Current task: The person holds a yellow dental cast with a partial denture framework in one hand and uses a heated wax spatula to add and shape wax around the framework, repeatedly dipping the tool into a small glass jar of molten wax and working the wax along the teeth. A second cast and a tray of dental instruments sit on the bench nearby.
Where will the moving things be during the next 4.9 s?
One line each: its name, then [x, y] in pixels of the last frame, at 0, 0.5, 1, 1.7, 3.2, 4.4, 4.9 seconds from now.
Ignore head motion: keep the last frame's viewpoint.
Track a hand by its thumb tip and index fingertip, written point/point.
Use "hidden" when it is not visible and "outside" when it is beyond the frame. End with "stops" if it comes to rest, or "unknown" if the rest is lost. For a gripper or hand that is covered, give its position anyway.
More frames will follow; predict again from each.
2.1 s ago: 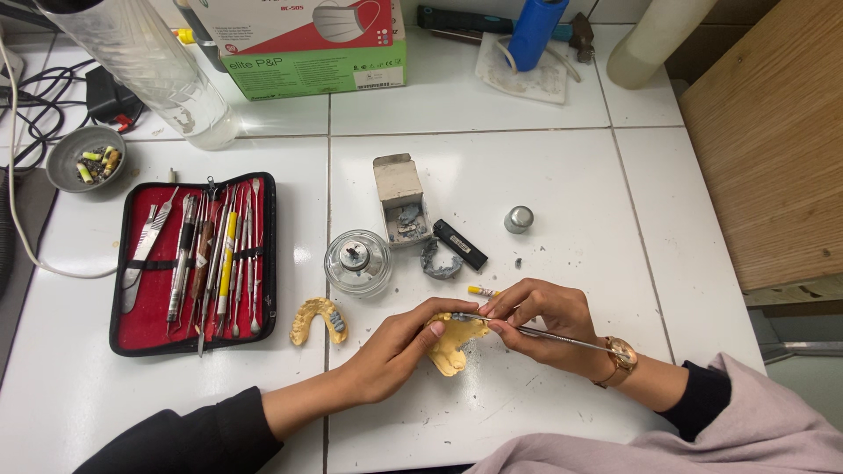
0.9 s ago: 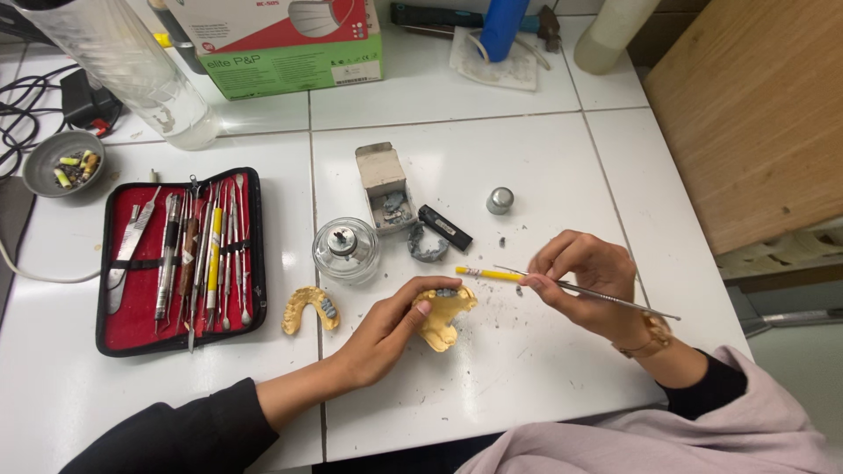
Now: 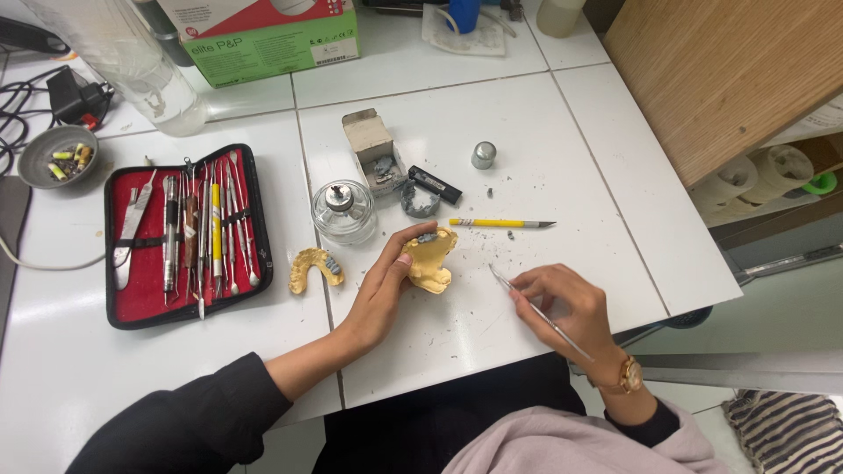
yellow upper dental cast with palate: [429, 259] [427, 263] [428, 265] [424, 260] [422, 255] [444, 277] [445, 278]
metal wax spatula: [540, 313] [526, 316] [540, 312] [496, 323] [529, 300] [417, 192] [416, 193]
left hand: [406, 256]/[434, 228] [404, 259]/[430, 232] [406, 259]/[433, 232] [402, 257]/[426, 229] [396, 246]/[422, 221] [424, 264]/[454, 246] [432, 267]/[456, 249]
right hand: [517, 294]/[524, 296] [507, 294]/[513, 297] [514, 293]/[520, 291] [483, 302]/[488, 302] [499, 286]/[511, 289] [389, 192]/[401, 182] [384, 191]/[398, 183]

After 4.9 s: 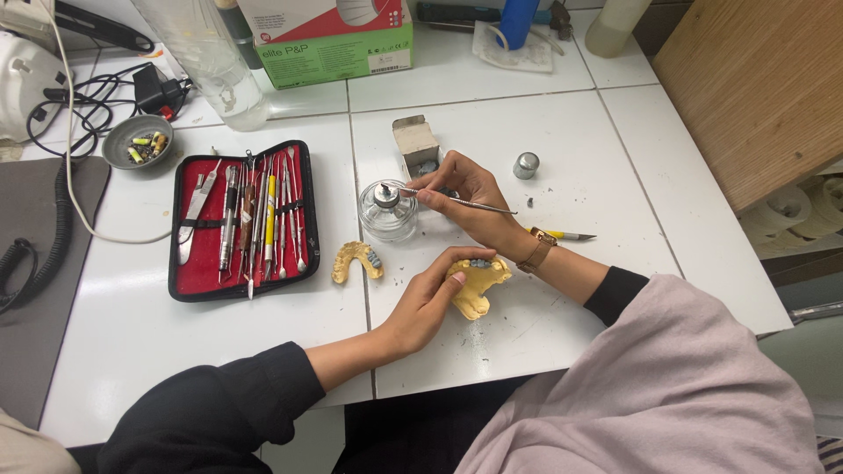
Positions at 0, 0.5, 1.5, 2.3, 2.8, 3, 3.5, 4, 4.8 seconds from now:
yellow upper dental cast with palate: [477, 284] [484, 298] [481, 309] stops
metal wax spatula: [453, 199] [584, 277] [582, 312] [582, 313] [581, 316] [580, 316] [581, 317] [579, 317] [634, 301]
left hand: [464, 272]/[489, 256] [478, 286]/[499, 272] [478, 300]/[491, 281] stops
right hand: [423, 195]/[436, 189] [538, 277]/[534, 264] [539, 295]/[569, 296] [540, 297]/[568, 298] [538, 298]/[566, 299] [539, 299]/[566, 299] [538, 300]/[565, 300] [538, 300]/[565, 300] [584, 290]/[607, 287]

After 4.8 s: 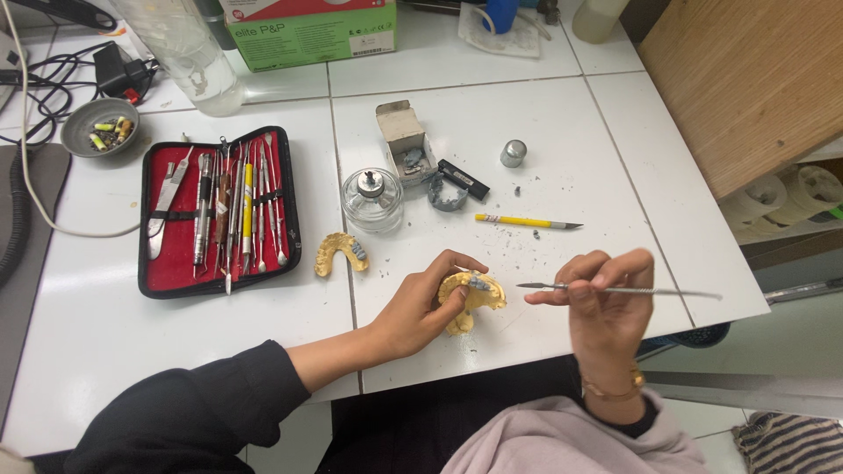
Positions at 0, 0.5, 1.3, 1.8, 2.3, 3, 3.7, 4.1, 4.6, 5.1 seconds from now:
yellow upper dental cast with palate: [472, 298] [470, 301] [472, 296] [470, 297] [469, 295] [472, 299] [458, 290] [459, 286] [441, 273] [445, 277]
metal wax spatula: [619, 290] [479, 198] [442, 184] [440, 182] [439, 182] [437, 184] [437, 185] [467, 197] [528, 241] [537, 248]
left hand: [465, 288]/[479, 269] [463, 292]/[478, 273] [468, 286]/[481, 269] [466, 287]/[479, 268] [463, 286]/[485, 269] [452, 277]/[494, 279] [442, 271]/[484, 268] [447, 268]/[481, 267] [439, 254]/[459, 243] [447, 258]/[464, 249]
right hand: [571, 279]/[593, 276] [467, 204]/[475, 189] [452, 181]/[438, 180] [448, 180]/[435, 180] [447, 182]/[435, 182] [446, 183]/[433, 182] [442, 183]/[422, 181] [447, 208]/[450, 193] [491, 257]/[517, 245] [494, 267]/[526, 255]

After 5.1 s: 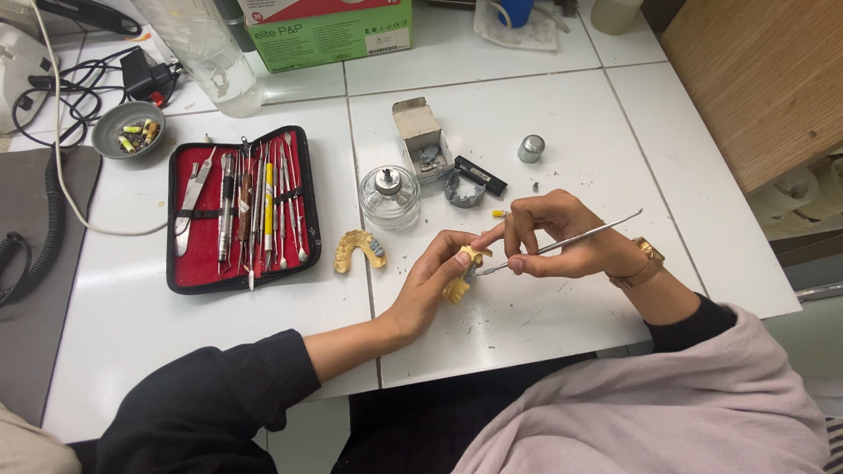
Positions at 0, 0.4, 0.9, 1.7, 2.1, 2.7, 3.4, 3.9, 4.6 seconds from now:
right hand: [511, 264]/[544, 252] [511, 263]/[541, 256] [511, 260]/[540, 255] [502, 257]/[531, 256] [500, 256]/[530, 255] [500, 259]/[524, 256] [501, 260]/[522, 257] [499, 249]/[526, 252] [500, 244]/[531, 240]

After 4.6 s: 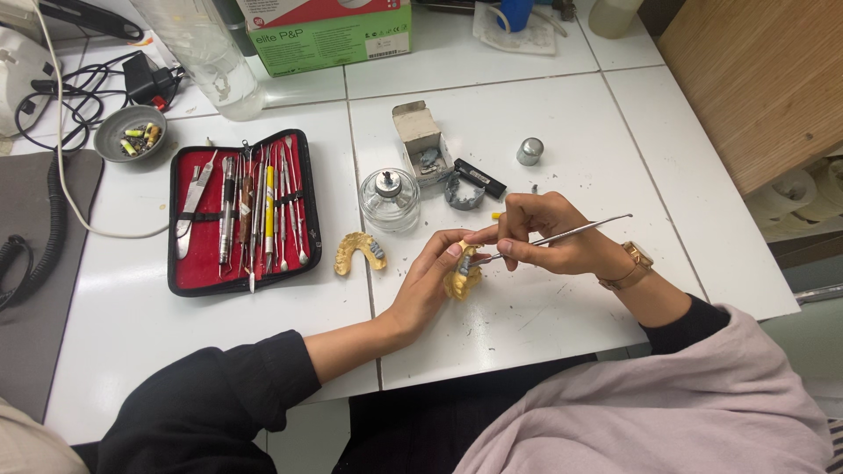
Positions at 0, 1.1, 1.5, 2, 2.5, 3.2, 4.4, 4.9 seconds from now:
yellow upper dental cast with palate: [461, 270] [463, 283] [464, 284] [463, 285] [462, 274] [458, 274] [458, 277] [455, 289]
metal wax spatula: [552, 238] [560, 249] [560, 252] [560, 251] [556, 234] [542, 257] [548, 245] [548, 222]
left hand: [454, 245]/[477, 239] [469, 256]/[480, 252] [473, 257]/[480, 255] [473, 257]/[480, 255] [455, 244]/[481, 249] [437, 232]/[474, 242] [440, 232]/[481, 244] [446, 225]/[477, 259]
right hand: [499, 246]/[531, 242] [508, 254]/[543, 253] [505, 259]/[537, 260] [505, 259]/[536, 260] [504, 242]/[537, 240] [483, 264]/[504, 258] [495, 247]/[514, 242] [509, 229]/[526, 215]

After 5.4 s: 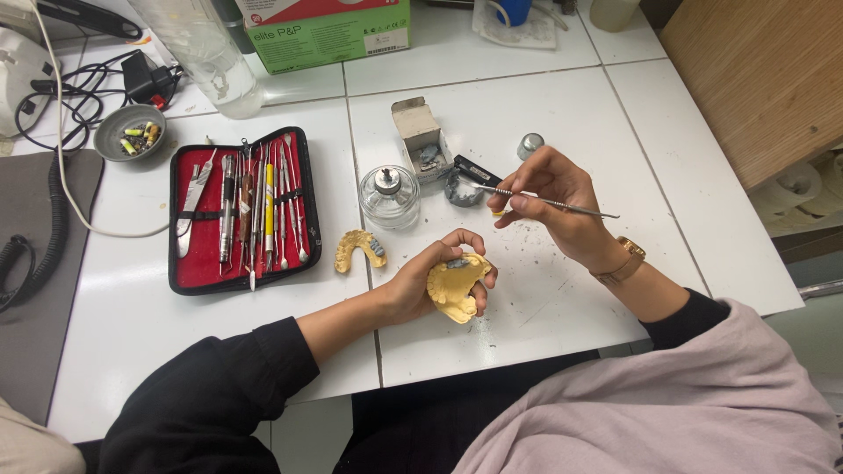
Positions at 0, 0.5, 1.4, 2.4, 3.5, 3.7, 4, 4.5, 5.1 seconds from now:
metal wax spatula: [545, 201] [539, 195] [501, 198] [454, 191] [455, 187] [454, 188] [454, 187] [593, 248] [579, 264]
right hand: [516, 199]/[522, 188] [517, 190]/[535, 182] [498, 198]/[495, 187] [464, 198]/[463, 188] [465, 194]/[466, 185] [465, 195]/[464, 185] [466, 194]/[463, 185] [589, 251]/[601, 244] [582, 271]/[596, 275]

